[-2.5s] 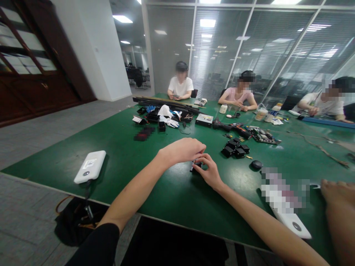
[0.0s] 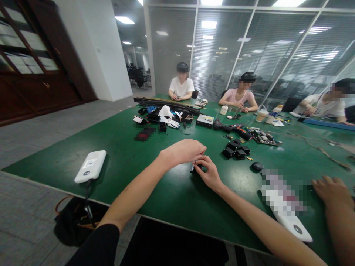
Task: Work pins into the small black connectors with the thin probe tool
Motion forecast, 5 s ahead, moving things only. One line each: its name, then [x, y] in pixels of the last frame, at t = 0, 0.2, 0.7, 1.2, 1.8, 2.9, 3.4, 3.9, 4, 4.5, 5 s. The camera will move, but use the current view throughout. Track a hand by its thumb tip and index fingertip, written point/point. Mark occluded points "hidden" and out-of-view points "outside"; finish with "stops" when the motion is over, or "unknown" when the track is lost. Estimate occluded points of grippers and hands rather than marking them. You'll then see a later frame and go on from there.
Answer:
left hand: [203, 156]/[199, 155] [204, 156]/[199, 156] [203, 156]/[200, 155] [203, 156]/[199, 155] [202, 155]/[199, 155] [203, 156]/[199, 156] [201, 156]/[199, 156] [200, 155]/[201, 148] [198, 156]/[199, 152] stops
right hand: [195, 166]/[194, 164] [196, 164]/[196, 165] [195, 165]/[195, 163] [196, 165]/[194, 164] [196, 165]/[194, 164] [196, 165]/[193, 164] [194, 164]/[196, 164] [198, 159]/[201, 155] [201, 156]/[202, 151] [200, 160]/[201, 159] [196, 163]/[196, 161]

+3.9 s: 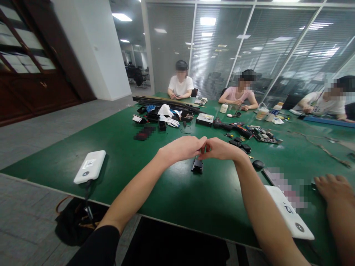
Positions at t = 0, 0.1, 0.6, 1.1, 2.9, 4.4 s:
left hand: [200, 154]/[202, 147] [199, 155]/[200, 151] [201, 153]/[202, 153] [200, 153]/[201, 153] [202, 155]/[201, 152] [206, 153]/[195, 151]
right hand: [199, 158]/[201, 154] [202, 156]/[202, 150] [200, 159]/[202, 158] [197, 162]/[196, 160] stops

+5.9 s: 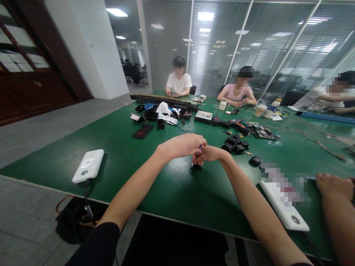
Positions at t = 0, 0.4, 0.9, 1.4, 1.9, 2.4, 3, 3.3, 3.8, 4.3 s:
left hand: [201, 150]/[203, 148] [201, 148]/[199, 148] [199, 147]/[204, 151] [206, 150]/[203, 145] [201, 150]/[199, 148] [204, 151]/[197, 146] [202, 148]/[193, 143] [199, 152]/[200, 148] [201, 148]/[191, 144] [199, 146]/[193, 146]

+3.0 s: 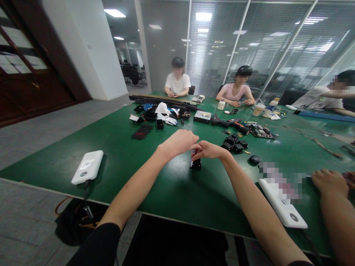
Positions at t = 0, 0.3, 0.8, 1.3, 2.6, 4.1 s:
left hand: [201, 148]/[192, 143] [198, 152]/[199, 148] [200, 148]/[190, 144] [198, 146]/[192, 146] [197, 147]/[194, 146] [198, 149]/[190, 148]

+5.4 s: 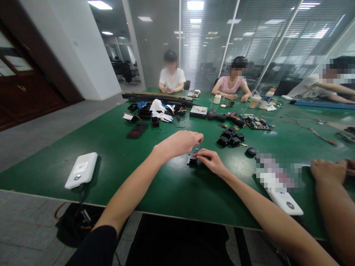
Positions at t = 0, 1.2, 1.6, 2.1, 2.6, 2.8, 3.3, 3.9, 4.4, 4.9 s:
left hand: [196, 143]/[200, 143] [201, 146]/[200, 144] [205, 149]/[207, 143] [204, 146]/[205, 149] [204, 149]/[204, 151] stops

